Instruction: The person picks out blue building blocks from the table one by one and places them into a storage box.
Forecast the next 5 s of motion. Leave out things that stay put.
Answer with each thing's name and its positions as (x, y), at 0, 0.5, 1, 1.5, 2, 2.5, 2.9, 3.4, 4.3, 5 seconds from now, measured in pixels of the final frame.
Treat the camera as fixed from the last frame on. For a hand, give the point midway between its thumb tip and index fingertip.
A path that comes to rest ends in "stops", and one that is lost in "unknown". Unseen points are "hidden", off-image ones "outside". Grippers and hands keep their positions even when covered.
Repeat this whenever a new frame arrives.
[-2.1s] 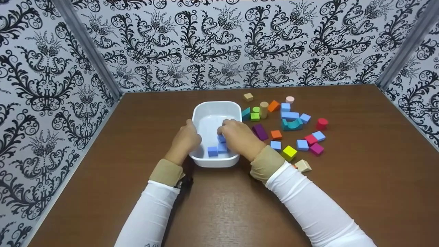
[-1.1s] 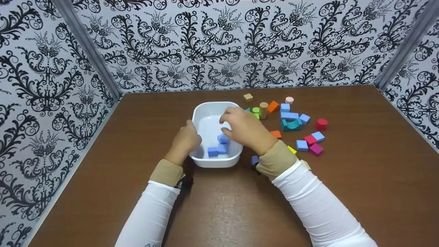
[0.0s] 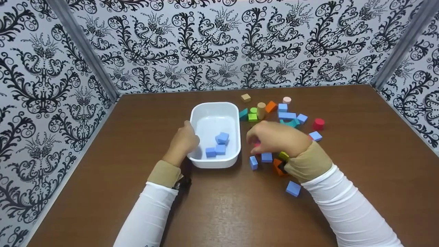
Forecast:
light blue block: (253, 163) (253, 163) (252, 163) (258, 148) (248, 134) (235, 137) (228, 139) (225, 148) (224, 148) (222, 151)
right hand: (252, 152) (252, 169) (254, 169) (258, 151) (245, 139) (232, 142) (226, 145) (222, 153) (220, 157) (220, 157)

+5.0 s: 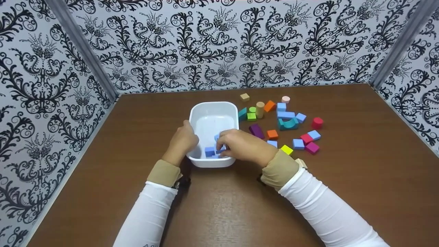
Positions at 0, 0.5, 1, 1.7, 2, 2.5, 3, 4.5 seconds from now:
light blue block: (272, 143) (272, 143) (272, 143) (272, 143) (270, 146) (269, 146) (269, 145) (245, 123)
right hand: (219, 156) (222, 147) (236, 137) (270, 144) (272, 146) (271, 147) (271, 146) (240, 126)

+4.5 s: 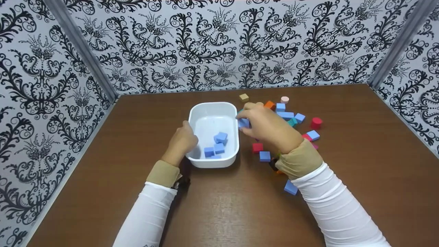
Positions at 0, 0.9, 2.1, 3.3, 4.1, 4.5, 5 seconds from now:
light blue block: (244, 123) (220, 137) (220, 149) (219, 147) (220, 147) (221, 151) (221, 151)
right hand: (239, 127) (216, 142) (216, 153) (216, 150) (217, 148) (230, 132) (253, 123)

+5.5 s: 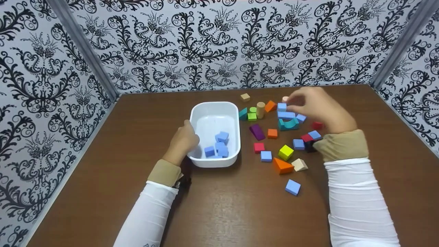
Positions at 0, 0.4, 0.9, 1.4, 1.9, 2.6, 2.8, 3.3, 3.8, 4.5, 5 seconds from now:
light blue block: (315, 135) (315, 135) (315, 135) (311, 134) (305, 130) (306, 124) (303, 120) (297, 115) (280, 117) (249, 122) (237, 129)
right hand: (288, 108) (316, 115) (313, 135) (312, 139) (306, 135) (306, 127) (304, 123) (295, 117) (276, 119) (246, 126) (233, 133)

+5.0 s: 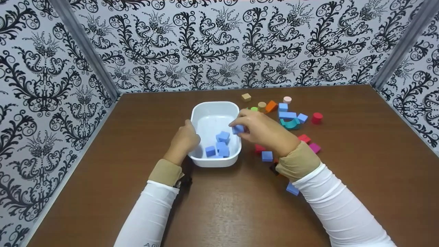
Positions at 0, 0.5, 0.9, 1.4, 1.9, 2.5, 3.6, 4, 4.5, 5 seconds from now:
light blue block: (238, 129) (223, 142) (222, 143) (221, 142) (218, 142) stops
right hand: (234, 133) (220, 146) (219, 147) (219, 145) (220, 144) (220, 145) (273, 102) (298, 102) (301, 115) (302, 121)

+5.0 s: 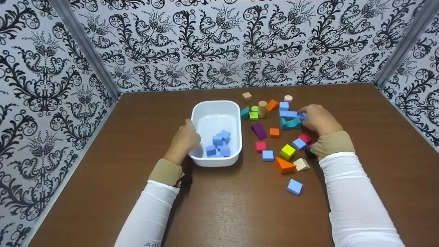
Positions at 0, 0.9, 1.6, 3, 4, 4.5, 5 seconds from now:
light blue block: (302, 117) (304, 122) (311, 122) (290, 109) (252, 123) (236, 130) (223, 142)
right hand: (303, 120) (305, 125) (312, 123) (285, 113) (248, 126) (232, 133) (220, 147)

